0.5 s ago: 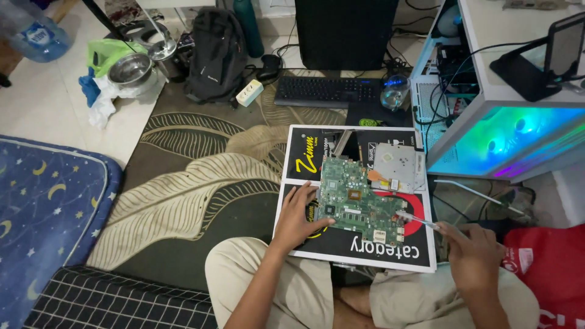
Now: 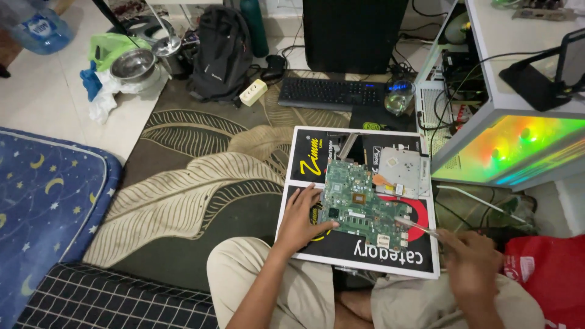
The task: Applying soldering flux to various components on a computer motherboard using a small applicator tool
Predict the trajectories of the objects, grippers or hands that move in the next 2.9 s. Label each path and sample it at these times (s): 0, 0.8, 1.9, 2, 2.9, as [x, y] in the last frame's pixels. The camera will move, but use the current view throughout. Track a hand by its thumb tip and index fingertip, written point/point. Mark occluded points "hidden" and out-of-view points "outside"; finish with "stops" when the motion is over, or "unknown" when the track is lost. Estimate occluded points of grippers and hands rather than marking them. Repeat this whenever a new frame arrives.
small toothbrush-like applicator: [421, 228] [426, 226] [403, 224] [419, 225] [391, 225]
right hand: [451, 255]/[439, 235] [452, 244]/[447, 234] [434, 241]/[418, 226] [443, 238]/[438, 229] [407, 242]/[402, 227]

